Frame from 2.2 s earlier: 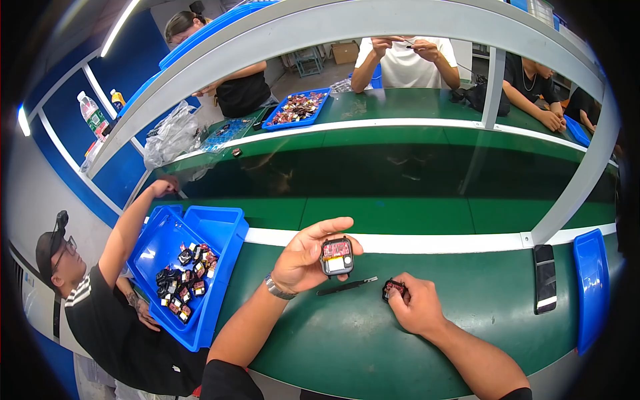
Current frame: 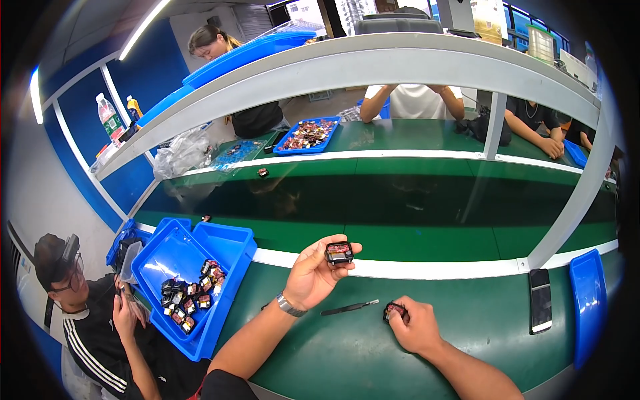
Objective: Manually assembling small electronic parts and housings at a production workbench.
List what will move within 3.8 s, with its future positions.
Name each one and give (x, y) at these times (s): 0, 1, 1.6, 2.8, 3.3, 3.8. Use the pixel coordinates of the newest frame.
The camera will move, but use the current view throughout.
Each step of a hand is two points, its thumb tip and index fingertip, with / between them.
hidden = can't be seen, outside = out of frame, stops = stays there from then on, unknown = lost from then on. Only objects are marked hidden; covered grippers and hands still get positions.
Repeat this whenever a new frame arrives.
black smartwatch housing with red circuit board: (339, 254) (338, 254) (368, 285) (378, 319) (374, 316) (371, 313)
black smartwatch housing with red circuit board: (395, 312) (395, 312) (418, 296) (390, 307) (390, 299) (395, 295)
left hand: (314, 240)/(341, 237) (316, 239)/(342, 237) (352, 271)/(374, 269) (374, 303)/(384, 310) (373, 299)/(384, 306) (372, 297)/(381, 302)
right hand: (392, 313)/(393, 313) (392, 312)/(393, 313) (419, 298)/(410, 282) (385, 319)/(387, 302) (388, 316)/(389, 297) (387, 310)/(390, 293)

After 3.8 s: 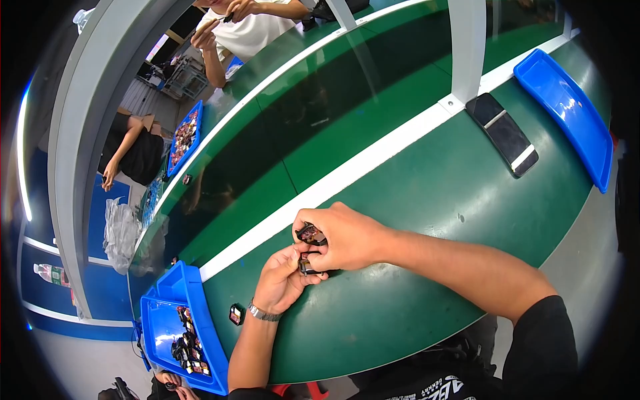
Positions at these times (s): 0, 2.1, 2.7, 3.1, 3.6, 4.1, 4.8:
black smartwatch housing with red circuit board: (308, 264) (234, 280) stops
black smartwatch housing with red circuit board: (311, 235) (317, 237) (317, 253) stops
left hand: (292, 251)/(314, 245) (305, 259)/(295, 239) (304, 260)/(300, 250) (306, 260)/(304, 252) stops
right hand: (312, 256)/(305, 236) (318, 234)/(304, 231) (314, 254)/(317, 250) (312, 258)/(327, 255) stops

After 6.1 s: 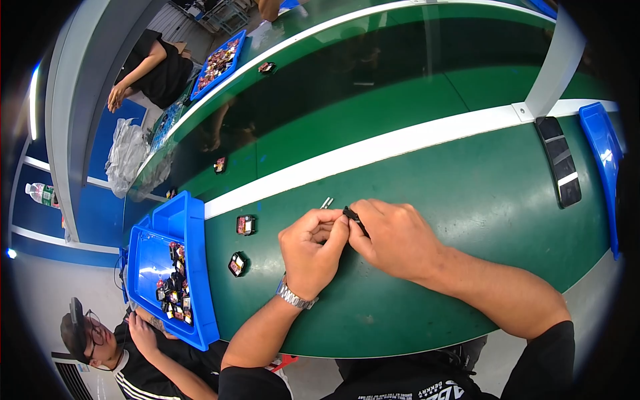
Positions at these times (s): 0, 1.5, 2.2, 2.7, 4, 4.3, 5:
right hand: (351, 226)/(366, 223) (351, 227)/(366, 222) (351, 226)/(367, 222) (352, 225)/(365, 222) (352, 223)/(367, 220) (354, 225)/(359, 216) (354, 216)/(357, 211)

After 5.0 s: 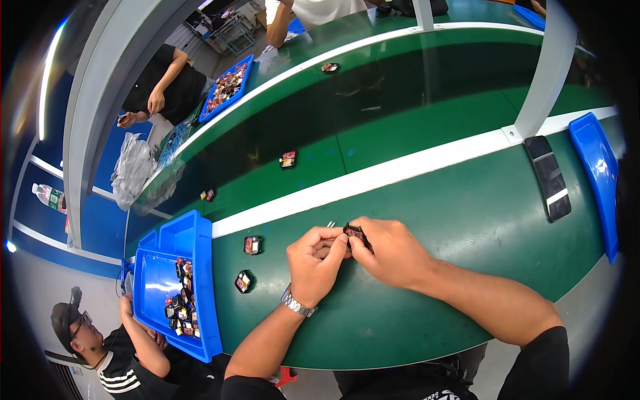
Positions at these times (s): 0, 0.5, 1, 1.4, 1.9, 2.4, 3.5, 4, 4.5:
black smartwatch housing with red circuit board: (356, 235) (381, 158) (391, 141) stops
black smartwatch housing with red circuit board: (288, 159) (288, 159) (296, 157) (302, 211) (327, 224) (360, 145) (395, 128) stops
black smartwatch housing with dangling battery: (209, 194) (209, 194) (209, 194) (209, 194) (209, 194) (209, 194) (269, 223) (330, 246) (347, 246)
black tweezers with silver tips: (331, 225) (331, 225) hidden hidden hidden (307, 237) stops
left hand: (342, 236)/(343, 231) (356, 233)/(358, 228) (356, 235)/(357, 233) (312, 210)/(309, 192) (325, 228)/(329, 214) (321, 217)/(321, 212) (284, 209)/(276, 198) (339, 233)/(337, 219) (337, 240)/(340, 233)
right hand: (353, 239)/(356, 235) (409, 142)/(413, 131) (324, 145)/(330, 130) (330, 192)/(335, 181) (327, 228)/(331, 210) (359, 141)/(362, 138) (325, 203)/(306, 174) (342, 228)/(348, 234) (352, 228)/(357, 233)

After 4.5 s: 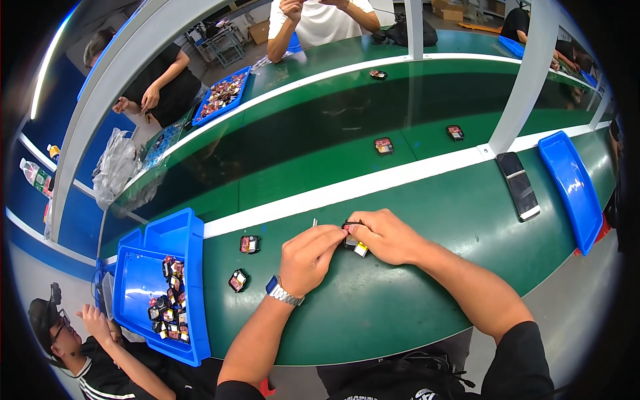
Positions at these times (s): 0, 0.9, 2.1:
black smartwatch housing with dangling battery: (354, 236) (362, 222) (377, 262)
left hand: (336, 238)/(340, 231) (316, 233)/(320, 226) (349, 256)/(362, 252)
right hand: (351, 227)/(352, 234) (361, 218)/(356, 222) (368, 243)/(367, 250)

